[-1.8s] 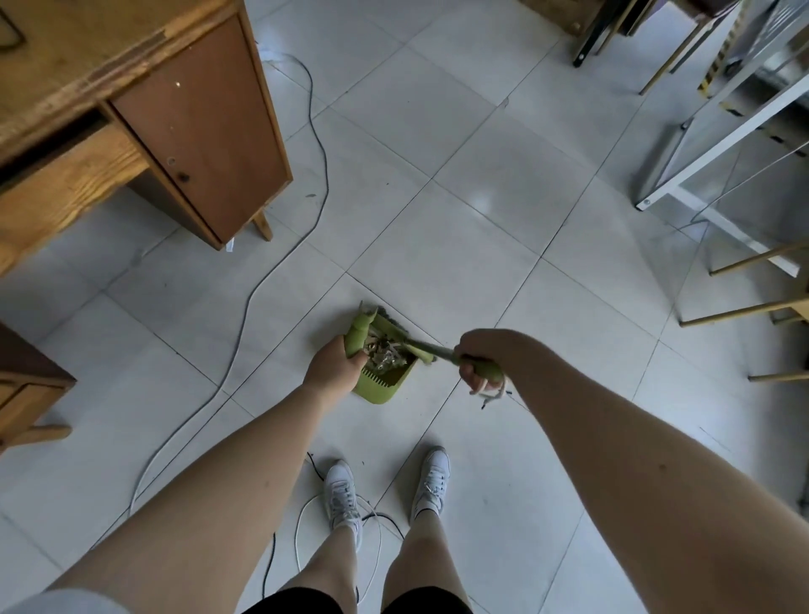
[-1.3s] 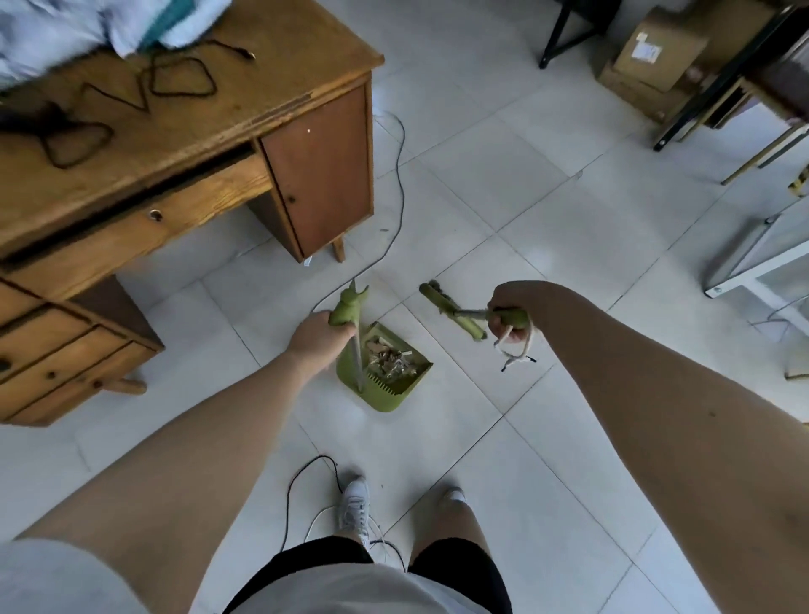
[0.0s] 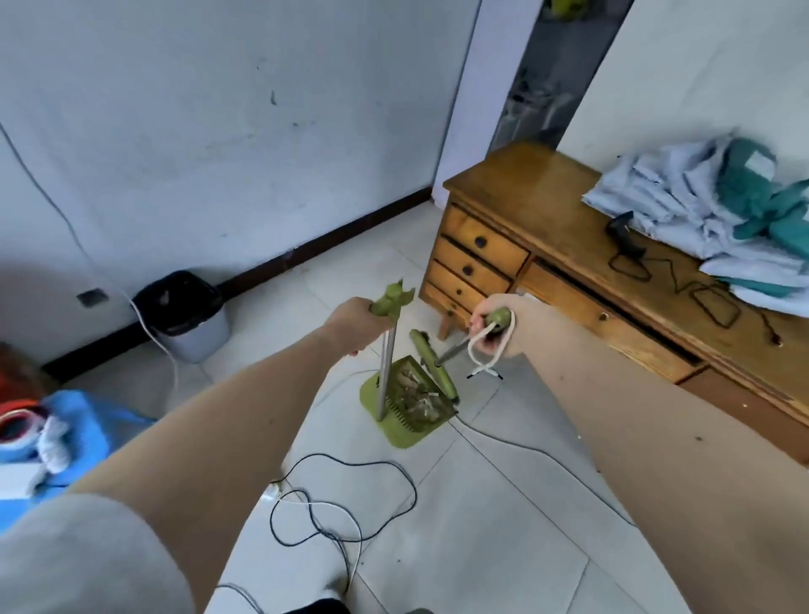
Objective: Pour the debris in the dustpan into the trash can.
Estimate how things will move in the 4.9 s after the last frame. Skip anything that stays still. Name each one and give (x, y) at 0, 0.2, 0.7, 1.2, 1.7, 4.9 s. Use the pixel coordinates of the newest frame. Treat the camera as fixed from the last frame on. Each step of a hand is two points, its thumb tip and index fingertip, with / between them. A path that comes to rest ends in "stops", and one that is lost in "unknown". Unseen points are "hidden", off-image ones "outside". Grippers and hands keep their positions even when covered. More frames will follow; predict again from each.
green broom with white hanging loop: (455, 349) (401, 324) (331, 225) (282, 173) (276, 145) (238, 159)
green long-handled dustpan: (402, 399) (351, 371) (279, 280) (264, 218) (238, 195) hidden
pile of paper scraps and debris: (417, 400) (369, 371) (291, 281) (271, 217) (242, 186) hidden
left hand: (392, 316)/(377, 331) (346, 283)/(323, 312) (222, 213)/(201, 218) (200, 146)/(184, 149) (142, 152)/(127, 170) unknown
right hand: (478, 328)/(476, 324) (424, 304)/(421, 299) (339, 212)/(340, 210) (292, 157)/(288, 155) (288, 129)/(284, 127) (254, 125)/(247, 124)

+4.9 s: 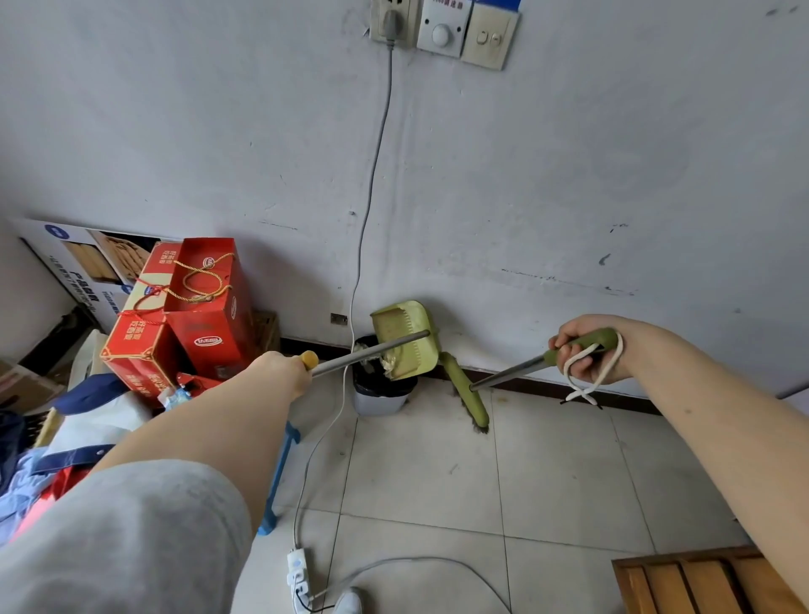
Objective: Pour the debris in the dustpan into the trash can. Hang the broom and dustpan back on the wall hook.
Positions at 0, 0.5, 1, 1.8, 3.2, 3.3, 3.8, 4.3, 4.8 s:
green broom with white hanging loop: (512, 373) (521, 369) (520, 365) (589, 393) (684, 357) (701, 347) (740, 334) (740, 262) (717, 209)
green long-handled dustpan: hidden hidden (416, 355) (480, 380) (599, 434) (618, 434) (643, 409) (636, 356) (613, 299)
right hand: (561, 352)/(554, 347) (570, 347)/(564, 342) (567, 340)/(562, 333) (626, 363)/(627, 353) (733, 199)/(734, 242) (750, 193)/(758, 233) outside outside (806, 16)/(808, 41)

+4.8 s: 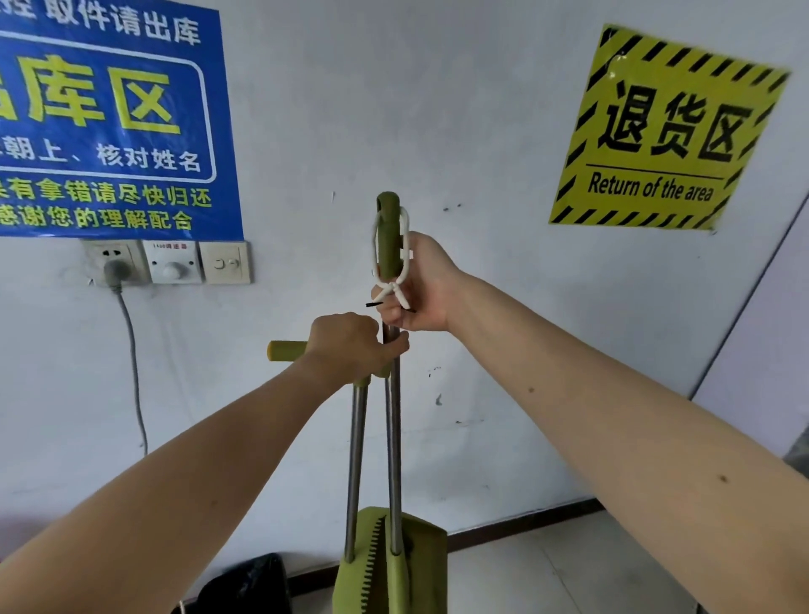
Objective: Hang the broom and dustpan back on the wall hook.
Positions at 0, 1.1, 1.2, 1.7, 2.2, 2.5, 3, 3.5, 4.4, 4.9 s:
green broom with white hanging loop: (393, 424) (388, 374) (392, 369) (411, 369) (448, 344) (464, 337) (470, 354) (453, 314) (456, 297) (452, 300)
green long-handled dustpan: (360, 532) (381, 445) (390, 438) (414, 439) (425, 394) (444, 385) (467, 387) (440, 335) (449, 319) (443, 320)
left hand: (403, 334)/(363, 354) (402, 294)/(365, 308) (406, 294)/(376, 302) (430, 298)/(393, 307) (456, 223)/(449, 189) (451, 222)/(462, 227) (457, 209)/(459, 218) (447, 225)/(444, 231) (436, 213)/(440, 211) (443, 225)/(439, 229)
right hand: (389, 255)/(389, 278) (351, 368)/(353, 362) (358, 364)/(365, 361) (380, 357)/(395, 360) (408, 362)/(418, 365) (428, 355)/(434, 362) (447, 341)/(446, 328) (464, 230)/(463, 229) (460, 212)/(468, 214) (457, 221)/(463, 230)

